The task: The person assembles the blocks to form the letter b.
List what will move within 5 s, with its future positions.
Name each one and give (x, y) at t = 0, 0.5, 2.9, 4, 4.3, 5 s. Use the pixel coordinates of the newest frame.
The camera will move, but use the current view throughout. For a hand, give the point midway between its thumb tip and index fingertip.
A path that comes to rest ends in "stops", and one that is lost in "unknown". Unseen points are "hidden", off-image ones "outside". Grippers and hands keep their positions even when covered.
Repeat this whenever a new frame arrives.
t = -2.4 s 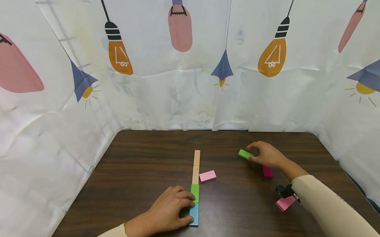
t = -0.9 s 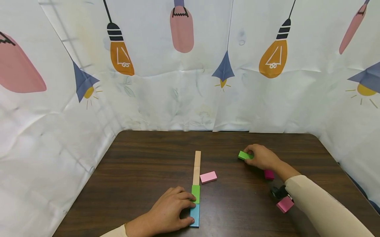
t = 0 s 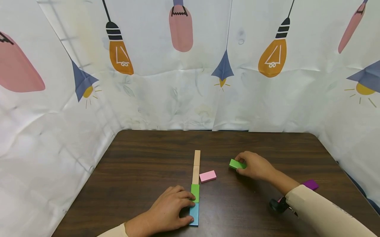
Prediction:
green block: (237, 165) (233, 170) (225, 177) stops
right hand: (232, 168) (228, 173) (221, 179) (254, 171) (261, 170) (264, 172)

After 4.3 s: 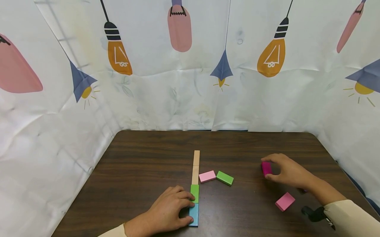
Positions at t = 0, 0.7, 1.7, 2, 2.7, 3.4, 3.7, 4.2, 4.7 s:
magenta block: (267, 169) (267, 169) (262, 170) (255, 175) (245, 187) (239, 194) stops
right hand: (260, 170) (263, 172) (259, 173) (252, 179) (241, 191) (235, 198) (234, 199) stops

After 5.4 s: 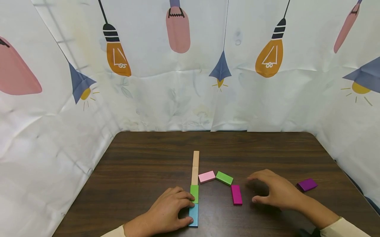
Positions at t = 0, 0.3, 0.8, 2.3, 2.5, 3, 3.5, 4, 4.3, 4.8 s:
bright pink block: (286, 198) (286, 198) (286, 198) (283, 199) (282, 199) (277, 197) (270, 199) (257, 199) (251, 201) (242, 202)
right hand: (246, 192) (259, 191) (273, 197) (279, 203) (280, 204) (275, 203) (264, 203) (251, 202) (247, 203) (237, 205)

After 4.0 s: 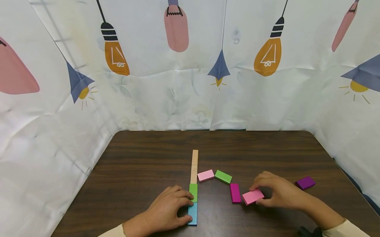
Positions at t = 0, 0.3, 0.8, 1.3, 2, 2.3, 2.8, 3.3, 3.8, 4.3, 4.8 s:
bright pink block: (253, 196) (248, 197) (239, 199) (231, 201) (222, 204) (218, 205) (214, 208) (210, 210) (208, 212) stops
right hand: (250, 200) (245, 201) (235, 203) (227, 205) (217, 208) (214, 209) (209, 212) (205, 214) (203, 218) (202, 220) (217, 201)

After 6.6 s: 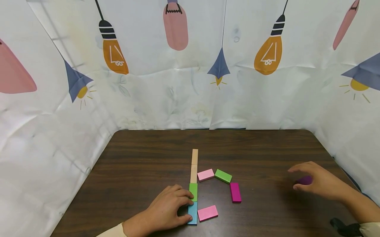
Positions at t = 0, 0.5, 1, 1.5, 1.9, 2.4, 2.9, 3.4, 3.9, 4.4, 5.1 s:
purple block: (305, 180) (305, 180) (306, 182) (305, 182) (301, 181) (291, 181) (282, 181) (273, 184) (263, 188) (253, 190) (241, 196)
right hand: (288, 182) (297, 185) (301, 187) (300, 187) (295, 185) (284, 185) (277, 186) (266, 188) (255, 192) (246, 195) (234, 199)

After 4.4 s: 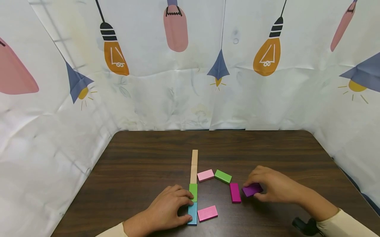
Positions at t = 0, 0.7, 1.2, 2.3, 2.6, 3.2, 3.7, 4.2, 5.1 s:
purple block: (252, 190) (240, 195) (233, 198) (225, 204) (225, 204) (226, 206) stops
right hand: (245, 194) (233, 199) (226, 203) (217, 208) (217, 208) (217, 211) (217, 212) (209, 216) (213, 208)

